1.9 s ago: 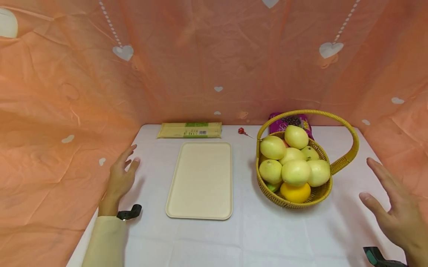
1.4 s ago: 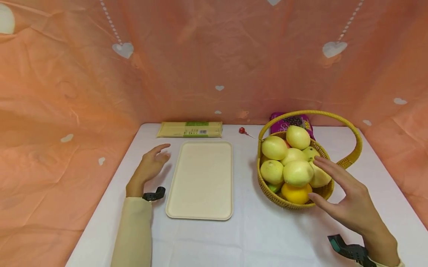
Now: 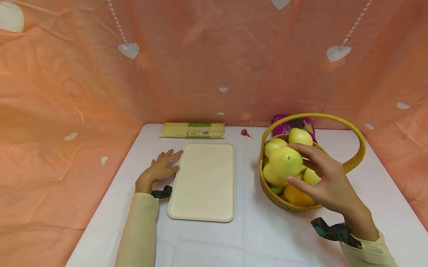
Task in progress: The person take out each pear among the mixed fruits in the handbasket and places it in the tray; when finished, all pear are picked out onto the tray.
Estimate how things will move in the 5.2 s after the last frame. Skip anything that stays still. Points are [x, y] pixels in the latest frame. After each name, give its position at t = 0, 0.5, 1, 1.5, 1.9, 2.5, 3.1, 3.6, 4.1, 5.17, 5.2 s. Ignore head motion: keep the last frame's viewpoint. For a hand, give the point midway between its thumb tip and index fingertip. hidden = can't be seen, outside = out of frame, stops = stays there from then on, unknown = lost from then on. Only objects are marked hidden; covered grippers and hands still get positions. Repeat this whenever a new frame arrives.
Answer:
pale yellow pear: [286, 162] [244, 152] [210, 141] [195, 139] [191, 145] stops
right hand: [286, 165] [244, 153] [209, 141] [193, 139] [188, 143] [188, 146] [195, 158] [245, 179] [299, 166] [273, 151] [272, 151]

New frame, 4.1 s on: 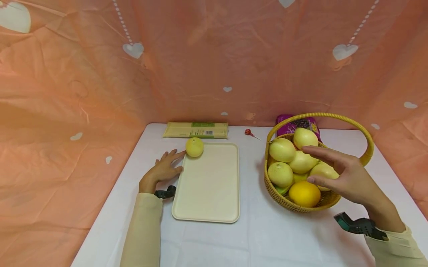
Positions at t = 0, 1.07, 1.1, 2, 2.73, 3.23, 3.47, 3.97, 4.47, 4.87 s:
pale yellow pear: [282, 150] [282, 150] [282, 150] [297, 156] [258, 149] [226, 143] [219, 143] [215, 143] [215, 146] [213, 148]
right hand: [305, 166] [278, 151] [277, 151] [295, 158] [256, 151] [223, 143] [216, 143] [213, 142] [213, 145] [211, 146]

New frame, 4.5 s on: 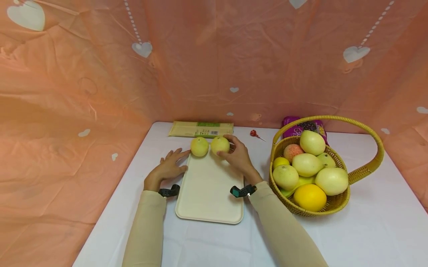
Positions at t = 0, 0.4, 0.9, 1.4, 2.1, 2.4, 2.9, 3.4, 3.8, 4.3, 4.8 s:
pale yellow pear: [286, 177] [286, 177] [286, 177] [286, 177] [286, 177] [286, 177] [286, 177] [286, 179] [294, 175] [279, 168] [249, 161]
right hand: [218, 145] [216, 146] [220, 148] [236, 167] [310, 184] [304, 182] [282, 178] [282, 177] [291, 174] [278, 168] [248, 160]

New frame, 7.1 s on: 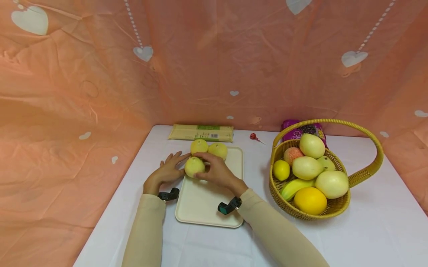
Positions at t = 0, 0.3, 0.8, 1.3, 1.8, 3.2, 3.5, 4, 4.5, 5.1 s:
pale yellow pear: [308, 168] [308, 168] [308, 168] [308, 168] [308, 168] [301, 168] [299, 170] [303, 171] [297, 169] [255, 163]
right hand: [191, 166] [195, 167] [222, 180] [291, 188] [326, 179] [297, 168] [296, 169] [298, 171] [294, 168] [253, 163]

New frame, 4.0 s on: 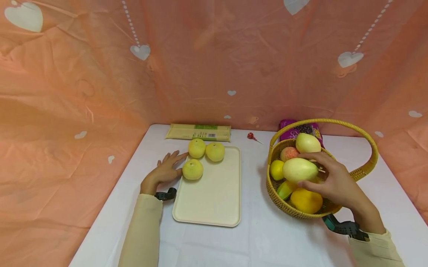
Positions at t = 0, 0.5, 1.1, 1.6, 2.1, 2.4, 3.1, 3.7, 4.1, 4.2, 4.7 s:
pale yellow pear: [300, 171] [294, 169] [253, 163] [228, 161] [218, 166] [215, 171] [214, 169] stops
right hand: [295, 170] [291, 168] [250, 162] [224, 160] [214, 165] [211, 169] [209, 167] [215, 167] [231, 179] [241, 182] [294, 182]

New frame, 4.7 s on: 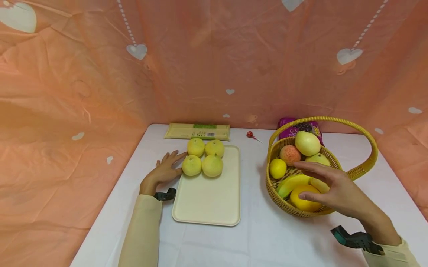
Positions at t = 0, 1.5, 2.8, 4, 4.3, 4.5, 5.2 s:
pale yellow pear: [324, 182] [323, 181] [282, 172] [201, 184] [194, 188] [193, 189] [189, 188]
right hand: [293, 181] [317, 182] [277, 174] [197, 185] [190, 188] [189, 189] [183, 188]

